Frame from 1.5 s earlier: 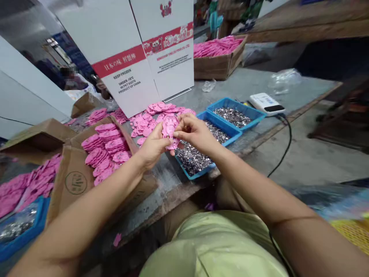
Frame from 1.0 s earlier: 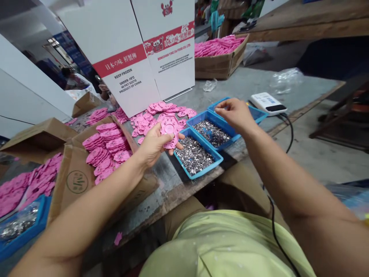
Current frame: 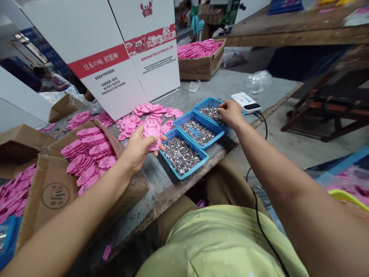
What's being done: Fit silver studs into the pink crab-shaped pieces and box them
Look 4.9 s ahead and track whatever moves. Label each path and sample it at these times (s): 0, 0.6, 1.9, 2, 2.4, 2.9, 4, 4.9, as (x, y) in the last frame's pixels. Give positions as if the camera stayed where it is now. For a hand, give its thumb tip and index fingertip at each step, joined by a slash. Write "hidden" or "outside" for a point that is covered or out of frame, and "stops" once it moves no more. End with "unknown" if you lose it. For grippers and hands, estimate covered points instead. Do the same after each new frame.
left hand: (163, 139)/(157, 129) (162, 137)/(157, 130) (156, 137)/(158, 124) (157, 137)/(158, 123) (157, 140)/(157, 127) (162, 142)/(157, 128) (159, 143)/(155, 131) (154, 134)/(149, 109)
right hand: (218, 111)/(216, 110) (215, 108)/(218, 108) (159, 136)/(165, 136) (159, 136)/(164, 135) (202, 107)/(202, 104) (218, 119)/(218, 120) (216, 112)/(214, 112) (157, 131)/(171, 129)

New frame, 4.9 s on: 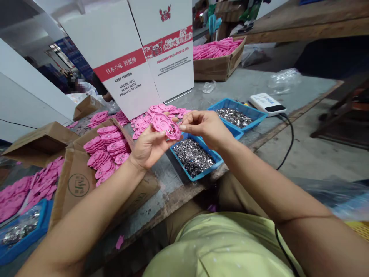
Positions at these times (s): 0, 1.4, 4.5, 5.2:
left hand: (170, 132)/(166, 109) (171, 132)/(166, 110) (165, 134)/(164, 132) (179, 141)/(184, 122)
right hand: (174, 130)/(187, 129) (171, 126)/(182, 130) (181, 154)/(185, 157) (186, 135)/(196, 141)

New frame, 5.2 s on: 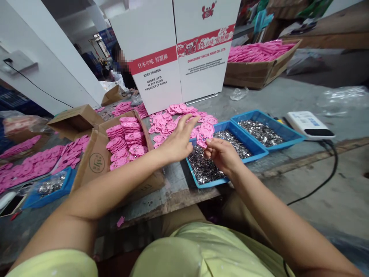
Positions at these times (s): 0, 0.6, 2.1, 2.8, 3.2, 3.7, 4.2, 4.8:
pink crab-shaped piece: (205, 135) (178, 141) (180, 146) (186, 140) (184, 132) (183, 135) stops
left hand: (193, 144)/(204, 126) (184, 138)/(185, 137) (189, 145)/(188, 145) (182, 132)/(191, 134) (193, 144)/(187, 119) (199, 149)/(184, 127) (200, 150)/(184, 129) (196, 154)/(188, 130)
right hand: (203, 140)/(211, 148) (200, 160)/(196, 159) (192, 148)/(202, 153) (192, 137)/(199, 143) (194, 134)/(199, 143) (191, 133)/(196, 143) stops

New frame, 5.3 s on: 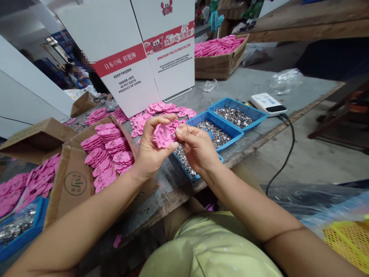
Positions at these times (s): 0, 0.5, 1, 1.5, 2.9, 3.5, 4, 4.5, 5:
left hand: (183, 147)/(168, 126) (183, 150)/(169, 126) (183, 146)/(168, 127) (174, 136)/(161, 116) (173, 138)/(173, 130) (170, 139)/(172, 131) (185, 143)/(171, 135) (183, 142)/(168, 134) (183, 141)/(168, 134)
right hand: (174, 131)/(182, 139) (172, 131)/(183, 140) (170, 131)/(179, 137) (174, 129)/(178, 138) (210, 135)/(208, 135) (208, 130)/(210, 131) (177, 140)/(184, 141) (178, 143)/(173, 141) (179, 141)/(173, 140)

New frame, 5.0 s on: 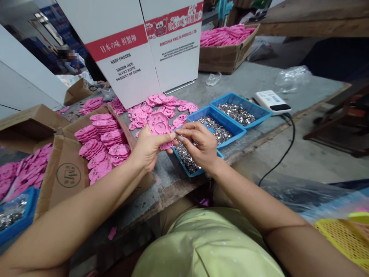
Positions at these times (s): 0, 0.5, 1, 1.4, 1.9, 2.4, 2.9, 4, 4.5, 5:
pink crab-shaped piece: (161, 129) (161, 129) (160, 128) (159, 128) (158, 128) (168, 128) (172, 128) (172, 129) (171, 131) (169, 132)
left hand: (184, 136)/(168, 128) (184, 136)/(167, 127) (183, 136)/(166, 126) (181, 135)/(165, 126) (178, 135)/(162, 126) (181, 143)/(173, 122) (183, 143)/(180, 118) (186, 144)/(180, 123) (181, 140)/(177, 127) (177, 141)/(172, 129)
right hand: (179, 136)/(173, 135) (181, 133)/(172, 135) (180, 135)/(168, 132) (178, 132)/(174, 132) (169, 132)/(175, 137) (179, 126)/(184, 132) (178, 129)/(182, 133) (177, 129)/(180, 132) (180, 124)/(178, 123) (234, 116)/(231, 117)

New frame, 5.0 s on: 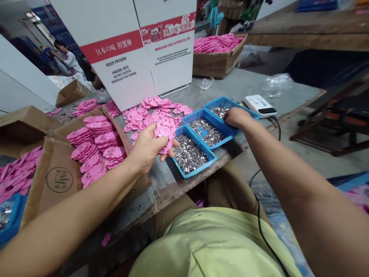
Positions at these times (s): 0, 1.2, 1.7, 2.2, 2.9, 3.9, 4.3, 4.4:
left hand: (173, 142)/(168, 131) (167, 137)/(166, 130) (157, 127)/(167, 124) (161, 126)/(164, 126) (164, 125)/(162, 126) (160, 125)/(173, 123) stops
right hand: (226, 119)/(223, 120) (229, 111)/(227, 107) (180, 123)/(187, 123) (165, 131)/(176, 134) (166, 131)/(172, 135) (225, 110)/(225, 107) (225, 119)/(224, 120) (226, 119)/(225, 120)

